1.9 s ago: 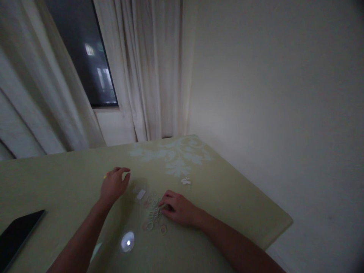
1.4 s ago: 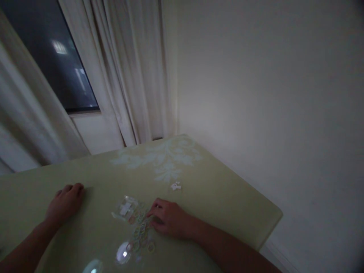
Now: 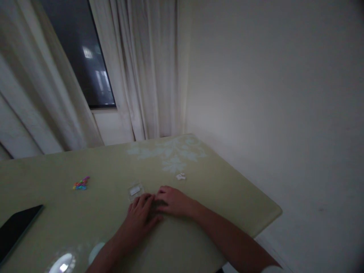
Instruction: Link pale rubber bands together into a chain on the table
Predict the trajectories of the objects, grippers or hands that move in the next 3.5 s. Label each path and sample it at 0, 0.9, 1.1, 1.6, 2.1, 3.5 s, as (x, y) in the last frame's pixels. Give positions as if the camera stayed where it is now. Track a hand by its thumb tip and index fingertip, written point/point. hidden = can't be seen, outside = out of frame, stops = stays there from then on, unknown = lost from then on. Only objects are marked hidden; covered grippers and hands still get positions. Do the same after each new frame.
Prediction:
pile of pastel rubber bands: hidden (153, 207) (156, 208) (155, 206) (161, 204) (159, 205)
left hand: (158, 215)/(157, 198) (151, 206)/(150, 205) (148, 204)/(149, 206) (147, 208)/(149, 210) (155, 198)/(156, 205) (154, 219)/(157, 203)
right hand: (155, 212)/(153, 203) (156, 206)/(158, 205) (155, 203)/(156, 202) (157, 204)/(156, 204) (159, 220)/(156, 198) (165, 213)/(161, 198)

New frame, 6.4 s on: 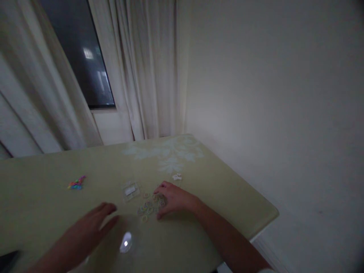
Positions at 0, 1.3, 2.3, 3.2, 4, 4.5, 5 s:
left hand: (125, 217)/(127, 209) (132, 220)/(136, 215) (148, 200)/(150, 202) (150, 190)/(142, 196) (148, 189)/(137, 196) (150, 192)/(140, 197) (151, 194)/(141, 198)
right hand: (157, 220)/(152, 195) (162, 199)/(160, 198) (167, 189)/(167, 189) (163, 192)/(162, 193) (157, 212)/(156, 210) (158, 208)/(156, 206) (157, 207)/(156, 203)

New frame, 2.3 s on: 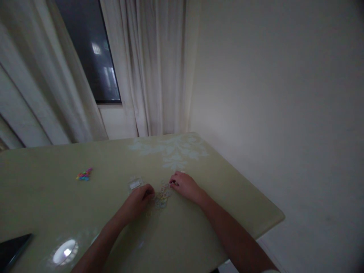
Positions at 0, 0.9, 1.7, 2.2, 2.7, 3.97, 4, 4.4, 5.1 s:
left hand: (152, 194)/(154, 197) (154, 185)/(147, 190) (153, 184)/(142, 190) (155, 187)/(145, 191) (156, 189)/(146, 192) (159, 189)/(161, 183) (159, 188)/(161, 182) (158, 187)/(156, 186) (155, 183)/(148, 189)
right hand: (171, 185)/(170, 185) (166, 187)/(165, 189) (161, 207)/(159, 205) (161, 203)/(160, 201) (161, 202)/(160, 198) (157, 190)/(159, 190) (157, 189)/(159, 189) (159, 186)/(160, 186) (163, 192)/(163, 191)

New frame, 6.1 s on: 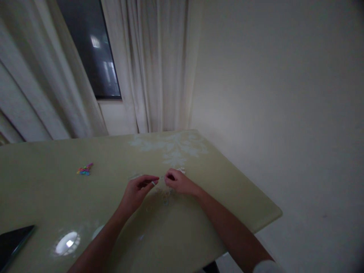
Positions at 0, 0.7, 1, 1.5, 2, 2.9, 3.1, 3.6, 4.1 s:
bunch of pale green rubber bands: (153, 183) (155, 182) (149, 178) (146, 177) (147, 178) (159, 192) (160, 199) (150, 181) (155, 181)
left hand: (157, 182)/(158, 179) (158, 181)/(157, 180) (152, 177)/(150, 175) (150, 175)/(146, 175) (150, 177)/(148, 177) (160, 192)/(165, 185) (161, 200)/(168, 193) (152, 181)/(152, 180) (159, 180)/(156, 179)
right hand: (164, 181)/(166, 181) (161, 178)/(163, 179) (169, 177)/(169, 177) (164, 187)/(163, 186) (168, 179)/(167, 179) (178, 184)/(173, 185) (182, 180)/(177, 181) (163, 177)/(164, 176) (156, 184)/(156, 180)

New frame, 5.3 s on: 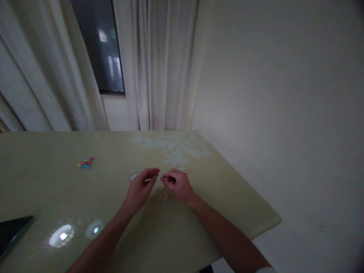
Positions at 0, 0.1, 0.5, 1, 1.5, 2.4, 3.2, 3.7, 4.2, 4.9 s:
bunch of pale green rubber bands: (162, 178) (161, 176) (139, 169) (140, 174) stops
bunch of pale yellow rubber bands: hidden hidden hidden hidden hidden hidden (153, 197) (150, 190) (150, 194) (149, 189)
left hand: (156, 175)/(156, 169) (148, 172)/(146, 163) (138, 186)/(131, 168) (137, 185)/(133, 169) (149, 201)/(150, 204) (148, 203)/(145, 210) (152, 195)/(153, 195) (149, 190)/(149, 189) (152, 193)/(151, 194) (151, 189)/(150, 189)
right hand: (161, 179)/(161, 178) (161, 178)/(161, 177) (140, 171)/(141, 170) (142, 173)/(141, 173) (165, 195)/(163, 195) (159, 193)/(159, 192) (153, 195)/(154, 194) (158, 200)/(158, 199) (156, 193)/(157, 192) (158, 194)/(159, 193)

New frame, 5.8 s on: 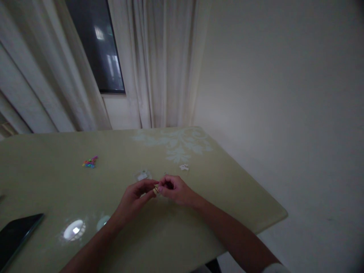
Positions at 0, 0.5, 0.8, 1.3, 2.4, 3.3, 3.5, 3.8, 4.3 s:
bunch of pale yellow rubber bands: (155, 190) (154, 189) (155, 190) (154, 187) (150, 183) (154, 187) (157, 186) (158, 186) (162, 183)
left hand: (157, 190)/(158, 186) (156, 188)/(156, 189) (156, 189)/(155, 189) (153, 187)/(157, 184) (150, 183)/(151, 182) (157, 187)/(157, 187) (161, 188)/(159, 186) (161, 187)/(160, 185) (160, 184)/(161, 179)

